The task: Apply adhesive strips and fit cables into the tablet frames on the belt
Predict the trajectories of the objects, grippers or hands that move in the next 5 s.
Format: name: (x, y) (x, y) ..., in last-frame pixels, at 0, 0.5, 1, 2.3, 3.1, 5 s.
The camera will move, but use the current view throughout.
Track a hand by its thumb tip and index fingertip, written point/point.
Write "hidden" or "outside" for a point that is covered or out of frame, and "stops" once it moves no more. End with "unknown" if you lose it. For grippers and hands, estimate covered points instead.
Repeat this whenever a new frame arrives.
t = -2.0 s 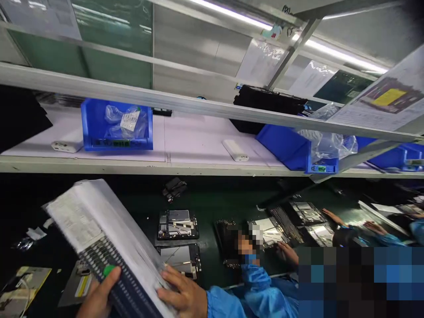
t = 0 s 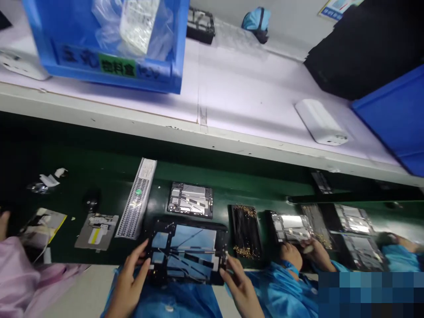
long plastic-wrapped pack of adhesive strips: (136, 198) (141, 195) (118, 254) (126, 272) (124, 275) outside
black tablet frame with metal plate: (186, 253) (179, 261) (179, 268) stops
left hand: (149, 256)/(149, 238) (140, 195)/(132, 188) (100, 287)/(108, 233) (117, 299)/(130, 269) (113, 291)/(125, 270) outside
right hand: (222, 265)/(220, 251) (210, 239)/(211, 226) (150, 239)/(159, 193) (137, 290)/(137, 254) (134, 288)/(126, 289) unknown

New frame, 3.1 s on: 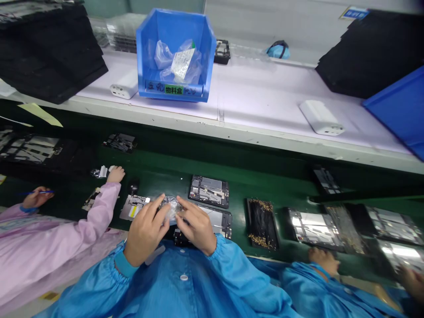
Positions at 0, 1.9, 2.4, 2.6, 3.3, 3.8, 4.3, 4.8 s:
long plastic-wrapped pack of adhesive strips: (168, 215) (164, 276) (166, 288) (168, 287) (163, 292) (163, 285) (166, 284) (170, 286)
left hand: (166, 216)/(172, 206) (135, 282)/(145, 269) (141, 280)/(152, 277) (140, 277)/(156, 271) (160, 283)/(159, 279) (157, 272)/(157, 282) (158, 271)/(160, 278) (155, 263)/(154, 275)

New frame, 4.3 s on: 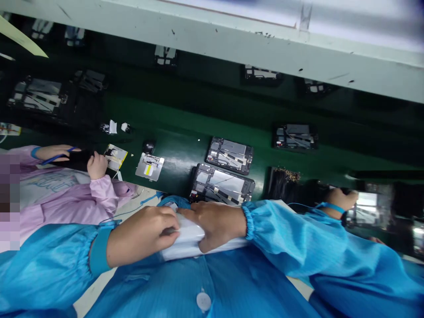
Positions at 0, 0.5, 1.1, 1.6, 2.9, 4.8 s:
long plastic-wrapped pack of adhesive strips: (184, 238) (187, 240) (197, 200) (207, 216) (231, 251) (220, 250)
left hand: (177, 231)/(179, 236) (172, 222)/(172, 232) (174, 194)/(165, 168) (187, 202)/(173, 176) (180, 208)/(174, 201) (163, 224)/(159, 232)
right hand: (195, 250)/(178, 216) (200, 253)/(178, 214) (192, 217)/(194, 168) (209, 205)/(203, 200) (204, 247)/(187, 194) (183, 226)/(174, 200)

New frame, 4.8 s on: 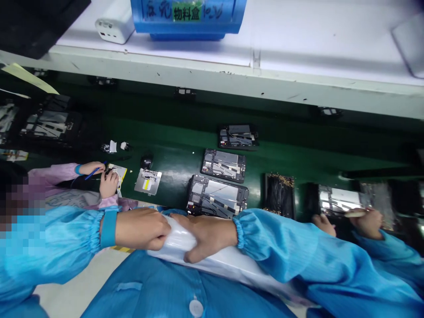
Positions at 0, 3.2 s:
long plastic-wrapped pack of adhesive strips: (215, 259) (172, 182)
left hand: (160, 236)/(156, 243) (161, 218)/(137, 162)
right hand: (179, 237)/(170, 211) (164, 188)/(156, 167)

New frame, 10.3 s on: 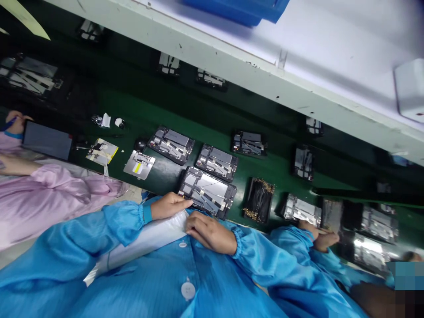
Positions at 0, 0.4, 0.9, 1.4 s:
long plastic-wrapped pack of adhesive strips: (140, 244) (140, 244) (151, 240) (168, 224)
left hand: (195, 203)/(177, 209) (196, 196)/(181, 205) (178, 204)/(161, 213) (184, 192)/(185, 190)
right hand: (188, 235)/(187, 233) (173, 228)/(180, 219) (204, 251)/(206, 253) (206, 179)/(218, 182)

